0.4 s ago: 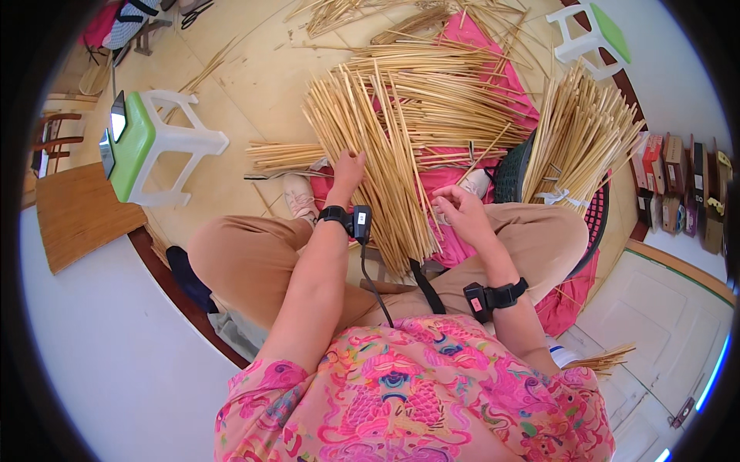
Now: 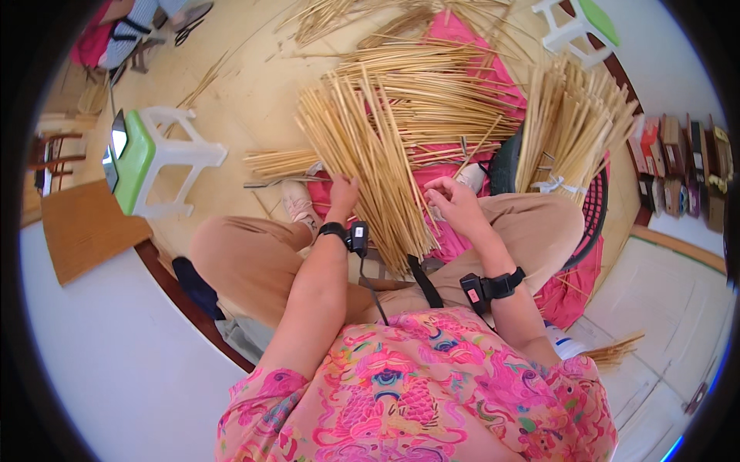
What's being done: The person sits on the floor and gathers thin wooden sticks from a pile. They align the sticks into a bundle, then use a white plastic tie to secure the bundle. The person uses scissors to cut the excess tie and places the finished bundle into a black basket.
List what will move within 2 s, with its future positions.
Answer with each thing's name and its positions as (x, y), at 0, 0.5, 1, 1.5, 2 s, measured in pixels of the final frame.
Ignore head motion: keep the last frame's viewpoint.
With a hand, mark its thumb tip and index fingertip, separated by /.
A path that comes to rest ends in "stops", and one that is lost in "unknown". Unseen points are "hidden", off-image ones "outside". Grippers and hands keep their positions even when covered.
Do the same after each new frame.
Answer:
left hand: (352, 179)/(345, 182) (336, 181)/(336, 186) (239, 183)/(247, 175) (199, 163)/(206, 163) (191, 172)/(198, 169)
right hand: (429, 193)/(425, 189) (591, 207)/(580, 199) (567, 195)/(578, 196) (560, 162)/(571, 164) (566, 162)/(577, 163)

